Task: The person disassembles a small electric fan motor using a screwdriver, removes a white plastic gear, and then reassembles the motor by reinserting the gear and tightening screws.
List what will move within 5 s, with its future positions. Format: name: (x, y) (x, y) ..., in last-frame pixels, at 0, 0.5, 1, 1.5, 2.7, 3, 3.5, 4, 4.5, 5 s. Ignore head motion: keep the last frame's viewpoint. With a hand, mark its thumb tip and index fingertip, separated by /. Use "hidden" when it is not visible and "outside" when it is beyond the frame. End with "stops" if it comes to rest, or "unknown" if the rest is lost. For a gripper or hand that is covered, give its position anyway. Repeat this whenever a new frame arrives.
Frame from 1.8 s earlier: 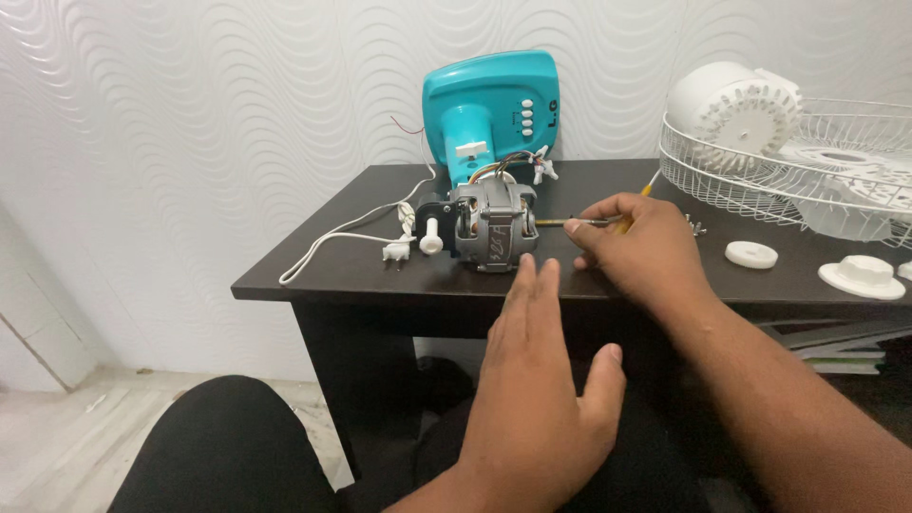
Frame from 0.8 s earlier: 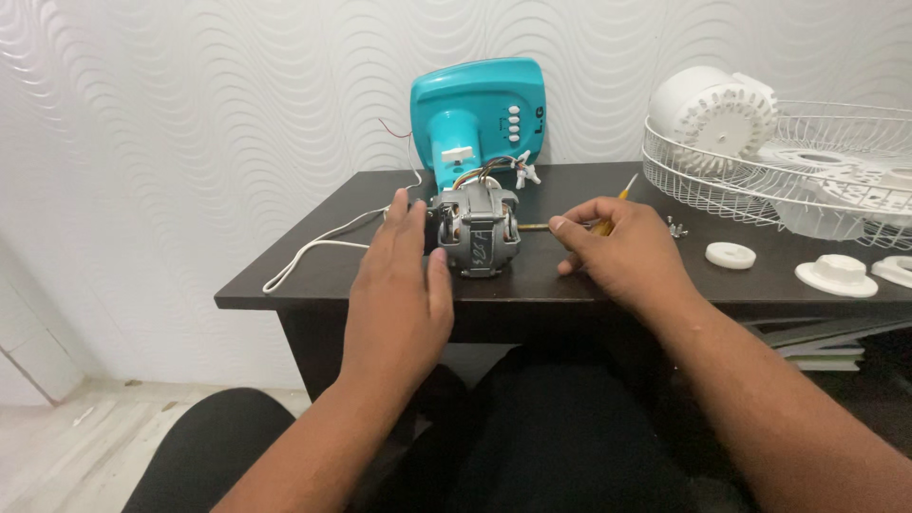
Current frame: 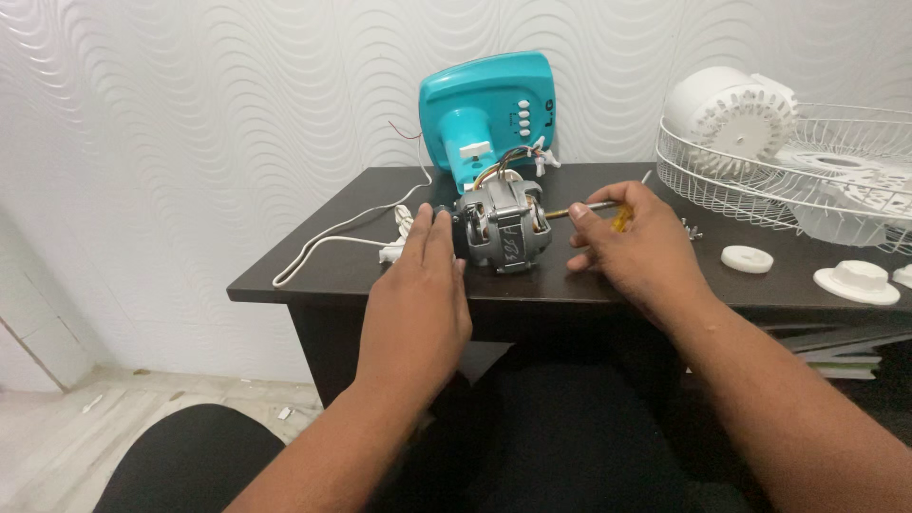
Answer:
teal table fan body with exposed motor: (503, 224) (522, 201) (515, 197) (492, 193) (513, 203) (514, 207) (509, 216) (497, 217) (498, 220) (476, 227)
yellow-handled screwdriver: (627, 211) (635, 130) (594, 137) (519, 152) (581, 210) (582, 213) (580, 217) (591, 212) (623, 226) (603, 246)
left hand: (458, 263)/(439, 219) (511, 294)/(459, 222) (510, 304)/(468, 223) (530, 320)/(497, 261) (516, 253)/(470, 183) (522, 262)/(478, 203) (529, 272)/(478, 261) (523, 259)/(468, 172) (541, 281)/(477, 162) (487, 277)/(472, 181)
right hand: (574, 208)/(590, 207) (575, 134)/(596, 121) (541, 148)/(565, 82) (482, 202)/(488, 130) (513, 218)/(551, 181) (512, 223)/(556, 184) (501, 237)/(562, 178) (536, 199)/(591, 204) (583, 227)/(602, 209) (560, 233)/(582, 227)

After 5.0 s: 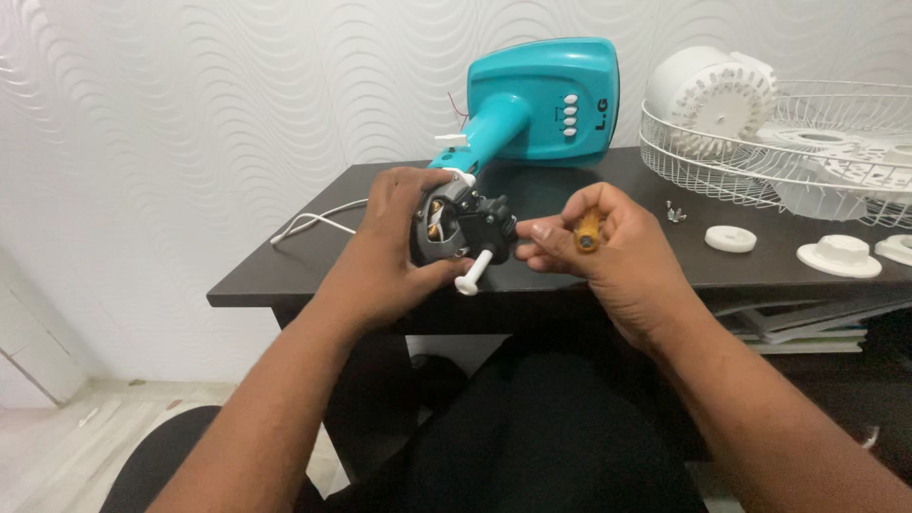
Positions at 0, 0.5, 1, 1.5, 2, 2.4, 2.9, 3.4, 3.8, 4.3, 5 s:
teal table fan body with exposed motor: (459, 221) (386, 214) (399, 200) (380, 207) stops
yellow-handled screwdriver: (587, 234) (595, 213) (718, 210) (511, 222) (442, 199) (445, 197) (444, 194) (452, 186) (449, 186) stops
white plastic gear: (730, 238) (730, 238) (610, 224) (503, 211) (411, 197) stops
left hand: (472, 270)/(452, 174) (350, 252)/(372, 173) (441, 236)/(388, 162) (406, 245)/(374, 167) (420, 251)/(371, 166) stops
right hand: (543, 222)/(565, 216) (598, 177)/(539, 193) (716, 233)/(766, 249) (490, 240)/(513, 196) (420, 218)/(432, 197) (418, 215)/(423, 222) (411, 222)/(416, 225) (427, 209)/(423, 191) (425, 204)/(412, 192) (417, 198)/(420, 232) (417, 211)/(422, 224)

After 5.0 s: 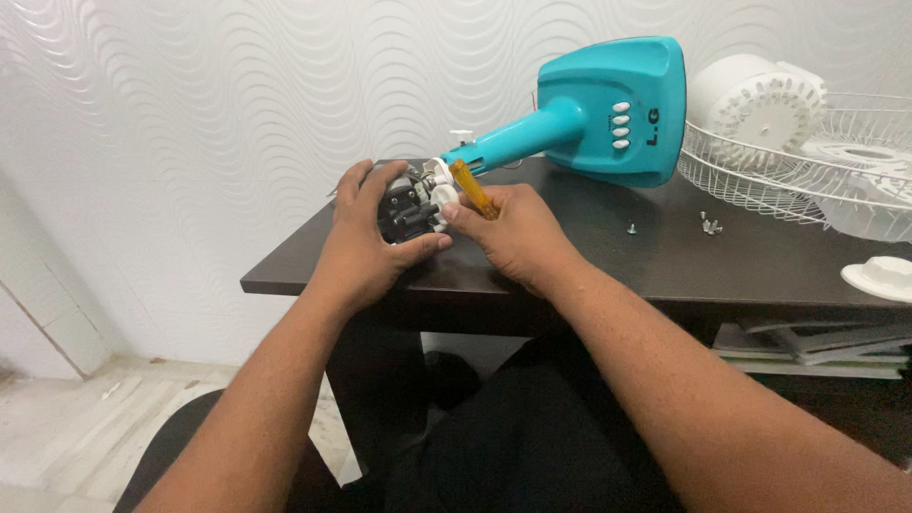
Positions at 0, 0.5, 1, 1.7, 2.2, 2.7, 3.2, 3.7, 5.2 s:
teal table fan body with exposed motor: (406, 205) (403, 207) (398, 200) (398, 195) (380, 188) (375, 187) (378, 188) (374, 189) (314, 232)
yellow-handled screwdriver: (475, 191) (475, 195) (466, 196) (627, 179) (634, 207) (503, 184) (442, 172) hidden (655, 61)
white plastic gear: (445, 200) (438, 202) (429, 207) (414, 200) (390, 198) (392, 195) (395, 195) (390, 194) (343, 250)
left hand: (447, 246)/(397, 164) (440, 246)/(397, 163) (444, 249)/(424, 178) (436, 221)/(413, 186) (409, 216)/(389, 181) (401, 213)/(390, 175) (399, 217)/(392, 177) (406, 206)/(387, 179) (361, 262)/(259, 259)
right hand: (448, 210)/(451, 224) (443, 215)/(442, 206) (444, 222)/(442, 213) (592, 189)/(581, 189) (625, 230)/(638, 217) (481, 205)/(492, 203) (423, 195)/(433, 193) (630, 119)/(647, 132) (611, 73)/(626, 71)

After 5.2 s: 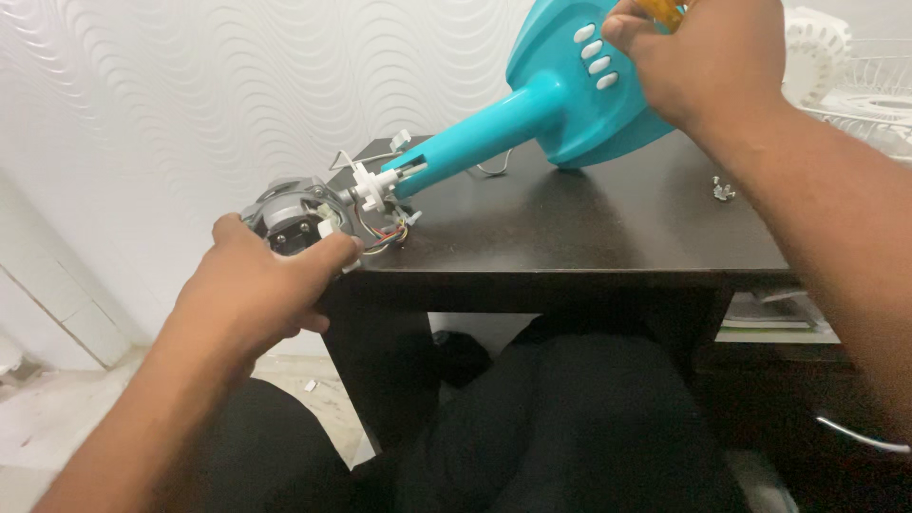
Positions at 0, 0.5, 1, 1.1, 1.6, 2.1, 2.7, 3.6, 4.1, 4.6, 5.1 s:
teal table fan body with exposed motor: (301, 221) (287, 255) (336, 274) (333, 275) (332, 279) (318, 281) (313, 290) (309, 279) (309, 278) (308, 259) (315, 268)
yellow-handled screwdriver: (661, 11) hidden hidden hidden hidden (352, 249) (331, 263) (356, 281) (354, 284) (329, 279) (313, 305)
white plastic gear: (333, 238) (337, 280) (336, 299) (332, 303) (328, 307) (327, 314) (332, 321) (328, 311) stops
left hand: (352, 250)/(248, 252) (359, 286)/(293, 245) (335, 300)/(381, 314) (332, 297)/(384, 312) (324, 304)/(401, 324) (313, 316)/(385, 319) (313, 324)/(387, 322) (299, 333)/(393, 327) (301, 329)/(388, 335) (301, 327)/(389, 337) (315, 322)/(392, 326)
right hand: (612, 29)/(629, 25) (568, 35)/(592, 30) (455, 84)/(473, 76) (432, 101)/(449, 91) (345, 152)/(359, 132) (341, 286)/(341, 256) (325, 300)/(327, 267) (315, 299)/(332, 311) (325, 310)/(349, 331) (329, 307)/(340, 285) (331, 333)/(335, 300)

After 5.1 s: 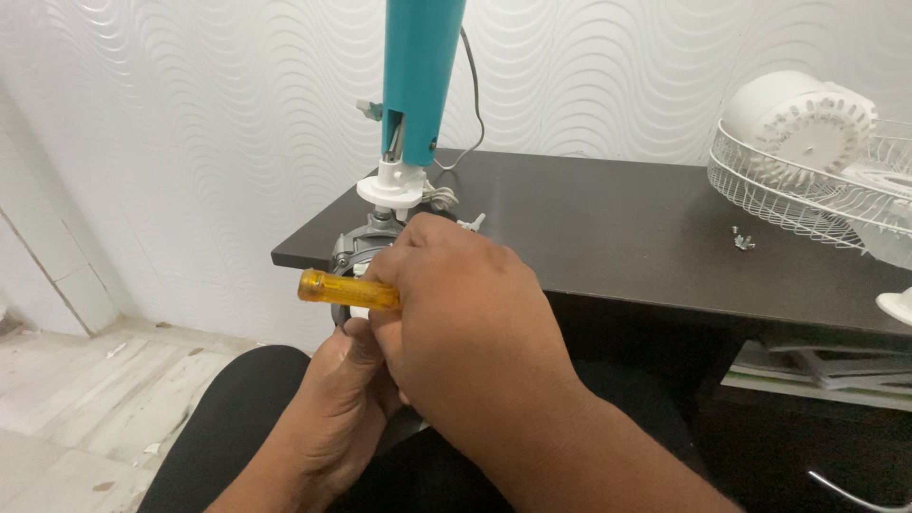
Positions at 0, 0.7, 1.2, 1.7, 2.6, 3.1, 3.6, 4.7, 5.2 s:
teal table fan body with exposed motor: (361, 258) (358, 268) (355, 273) (353, 276) (357, 254) (357, 250) (352, 252) (353, 246) (356, 254)
yellow-handled screwdriver: (359, 292) (399, 249) (392, 259) (386, 264) (383, 272) (386, 276) (386, 274) (374, 272) (384, 270)
white plastic gear: (365, 299) (370, 301) (364, 299) (362, 303) (364, 304) (365, 303) (351, 303) stops
left hand: (359, 309)/(420, 324) (351, 312)/(424, 336) (352, 308)/(425, 337) (353, 309)/(426, 329) (348, 312)/(425, 333) (348, 312)/(421, 333) (335, 316)/(417, 330) (335, 321)/(417, 337) (339, 320)/(418, 343)
right hand: (374, 321)/(379, 290) (387, 291)/(402, 304) (379, 294)/(405, 280) (362, 290)/(402, 295) (370, 297)/(389, 285) (392, 308)/(393, 265) (361, 306)/(380, 282) (342, 295)/(375, 312) (344, 289)/(372, 303)

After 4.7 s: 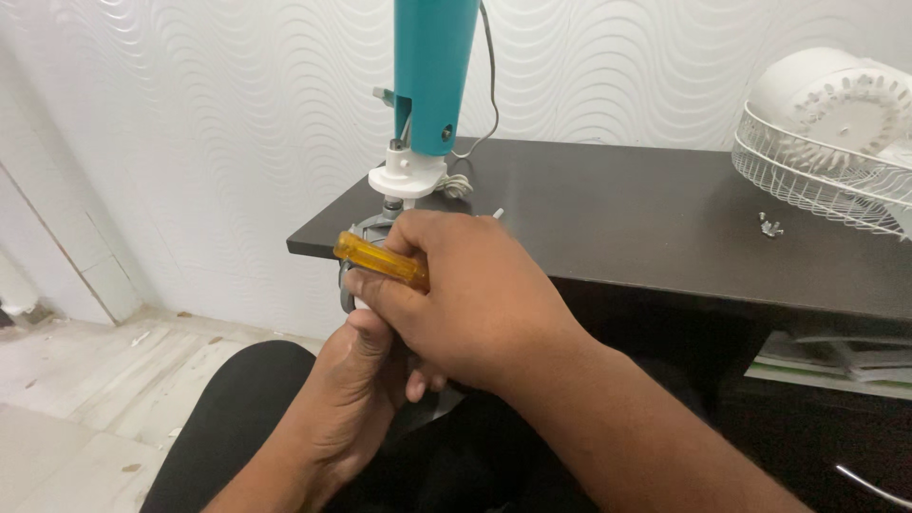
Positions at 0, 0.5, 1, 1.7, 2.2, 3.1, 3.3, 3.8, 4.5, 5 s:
teal table fan body with exposed motor: (369, 237) (372, 244) (393, 266) (382, 260) (382, 260) (375, 260) (373, 260) (375, 262) (371, 264) (380, 260)
yellow-handled screwdriver: (390, 262) (401, 261) (436, 199) (413, 165) (413, 167) (405, 171) (401, 169) (402, 172) (391, 174) (400, 172)
white plastic gear: (361, 302) (364, 299) (384, 294) (382, 295) (384, 295) (384, 295) (384, 296) (386, 298) (384, 298) (393, 302)
left hand: (352, 312)/(434, 328) (356, 311)/(434, 334) (351, 310)/(446, 312) (351, 309)/(441, 319) (353, 311)/(437, 321) (354, 312)/(443, 318) (353, 313)/(444, 317) (353, 316)/(443, 315) (356, 317)/(444, 316) (369, 320)/(430, 311)
right hand: (359, 285)/(392, 303) (361, 280)/(389, 294) (430, 176)/(408, 211) (408, 170)/(433, 75) (405, 174)/(433, 74) (393, 183)/(412, 52) (391, 183)/(400, 54) (397, 189)/(395, 58) (380, 196)/(369, 65) (361, 157)/(389, 65)

